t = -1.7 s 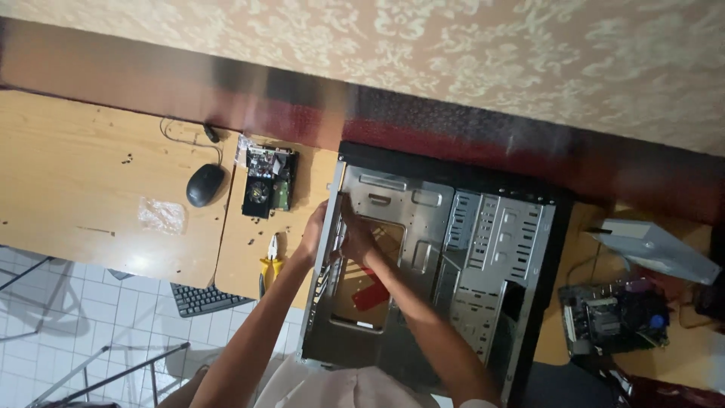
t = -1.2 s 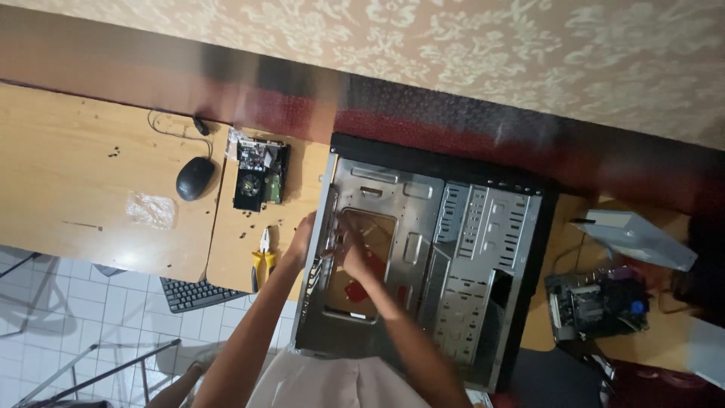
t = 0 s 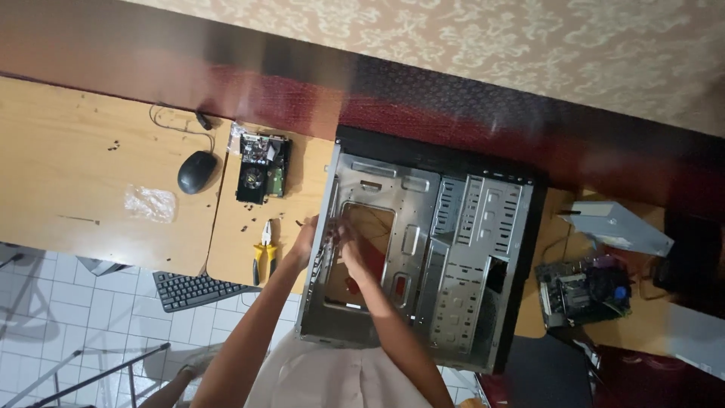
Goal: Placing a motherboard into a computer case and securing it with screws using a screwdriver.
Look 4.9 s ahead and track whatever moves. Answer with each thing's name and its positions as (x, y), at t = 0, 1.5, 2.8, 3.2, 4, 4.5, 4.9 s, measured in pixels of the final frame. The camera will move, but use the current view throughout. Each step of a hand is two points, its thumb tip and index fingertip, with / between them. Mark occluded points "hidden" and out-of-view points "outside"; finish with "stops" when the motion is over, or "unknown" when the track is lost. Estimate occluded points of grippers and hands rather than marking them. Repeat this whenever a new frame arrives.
left hand: (323, 211)/(334, 220) (302, 219)/(314, 216) (317, 173)/(328, 182) (318, 173)/(333, 182) (310, 224)/(319, 240) (303, 222)/(314, 222) (302, 231)/(309, 221)
right hand: (335, 223)/(326, 221) (328, 216)/(328, 217) (342, 199)/(340, 184) (339, 197)/(333, 182) (329, 243)/(321, 229) (339, 234)/(349, 202) (352, 242)/(352, 222)

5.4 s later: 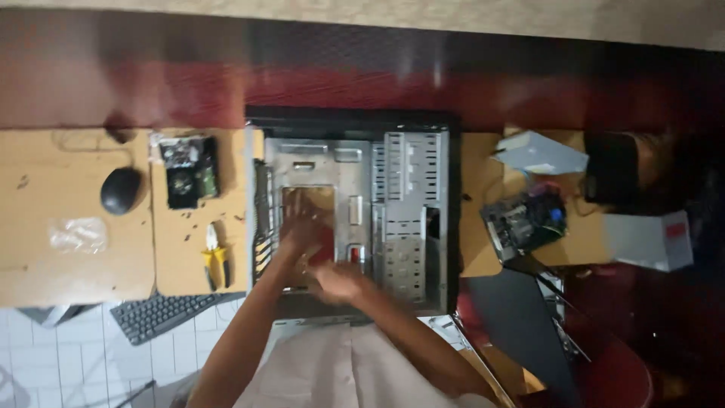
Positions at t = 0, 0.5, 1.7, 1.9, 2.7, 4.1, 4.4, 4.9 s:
black motherboard with CPU fan: (524, 222) (524, 222) (539, 229) (548, 238) (569, 261) (314, 204) stops
left hand: (322, 218)/(317, 208) (327, 226)/(321, 198) (326, 230)/(319, 199) (325, 234)/(319, 199) (322, 228)/(318, 199) (252, 215)/(268, 223) (257, 218)/(269, 228) (259, 220)/(271, 231)
right hand: (311, 274)/(314, 263) (528, 239)/(530, 244) (542, 232)/(543, 245) (553, 238)/(557, 250) (564, 279)/(583, 267) (307, 216)/(351, 202) (305, 217)/(349, 205) (301, 215)/(347, 204)

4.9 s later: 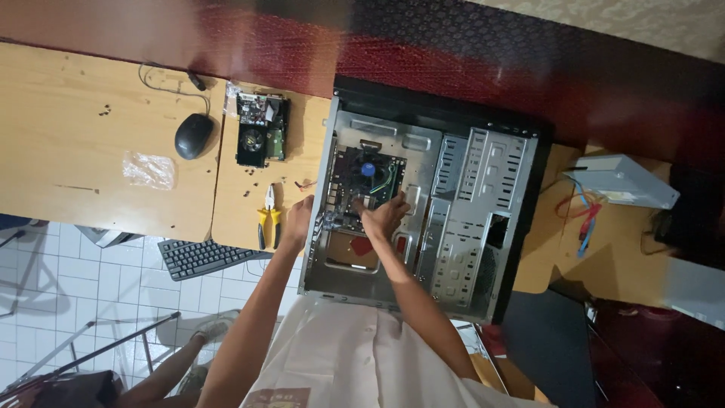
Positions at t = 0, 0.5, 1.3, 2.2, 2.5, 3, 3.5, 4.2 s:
left hand: (313, 196)/(320, 207) (314, 195)/(323, 207) (312, 200)/(320, 213) (311, 197)/(320, 208) (302, 194)/(314, 199) (310, 185)/(321, 190) (276, 188)/(273, 194) (277, 178)/(284, 171)
right hand: (354, 198)/(400, 194) (388, 195)/(387, 201) (401, 196)/(401, 192) (394, 203)/(398, 194) (390, 217)/(410, 191) (520, 250)/(512, 247) (551, 281)/(560, 275) (527, 275)/(535, 260)

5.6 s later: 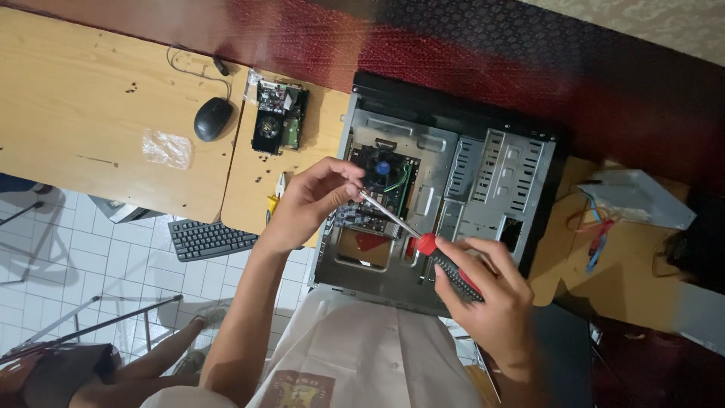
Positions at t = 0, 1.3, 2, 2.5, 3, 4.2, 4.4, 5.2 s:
red and black screwdriver: (424, 243) (447, 243) (450, 241) (436, 239) (437, 237) (428, 234) stops
small screw: (361, 193) (400, 221) (407, 218) hidden hidden hidden hidden hidden
left hand: (353, 191)/(362, 175) (398, 211)/(406, 209) (408, 215)/(412, 206) (407, 208)/(412, 205) (399, 209)/(407, 205) (401, 203)/(405, 202) stops
right hand: (441, 267)/(441, 243) (457, 257)/(468, 249) (462, 257)/(474, 248) (441, 254)/(446, 245) (441, 252)/(447, 242) (435, 245)/(442, 237) (434, 245)/(440, 236) (429, 243)/(433, 233)

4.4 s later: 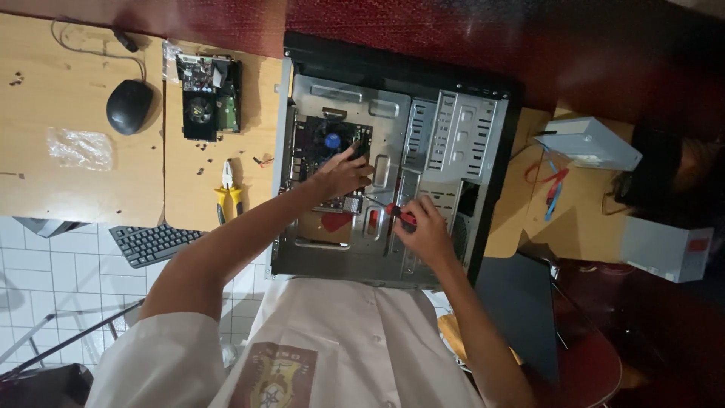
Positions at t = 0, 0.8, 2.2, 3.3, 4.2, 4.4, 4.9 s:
red and black screwdriver: (391, 210) (387, 207) (371, 199) (367, 198) hidden hidden hidden
right hand: (400, 220)/(405, 211) (394, 219)/(397, 208) (374, 218)/(372, 194) (371, 215)/(371, 193) (369, 224)/(367, 197) (363, 214)/(368, 192) (375, 215)/(366, 196)

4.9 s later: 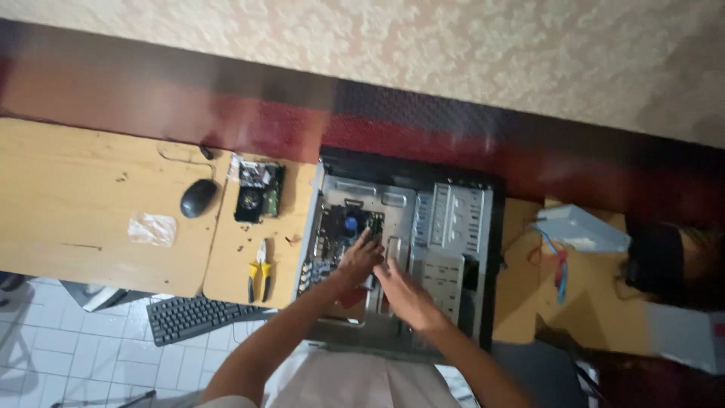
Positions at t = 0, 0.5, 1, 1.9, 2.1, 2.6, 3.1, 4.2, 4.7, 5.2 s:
left hand: (373, 270)/(381, 263) (373, 268)/(380, 262) (376, 292)/(388, 265) (377, 288)/(391, 263) (373, 294)/(391, 270) (368, 281)/(376, 269) (319, 257)/(302, 230) (316, 264)/(314, 230) (261, 233)/(239, 226) (261, 226)/(252, 227)
right hand: (388, 289)/(381, 272) (377, 286)/(379, 269) (385, 287)/(380, 265) (390, 293)/(379, 272) (381, 287)/(381, 269) (383, 284)/(384, 269) (383, 289)/(385, 270) (397, 293)/(388, 279) (392, 297)/(391, 284) (377, 296)/(391, 285)

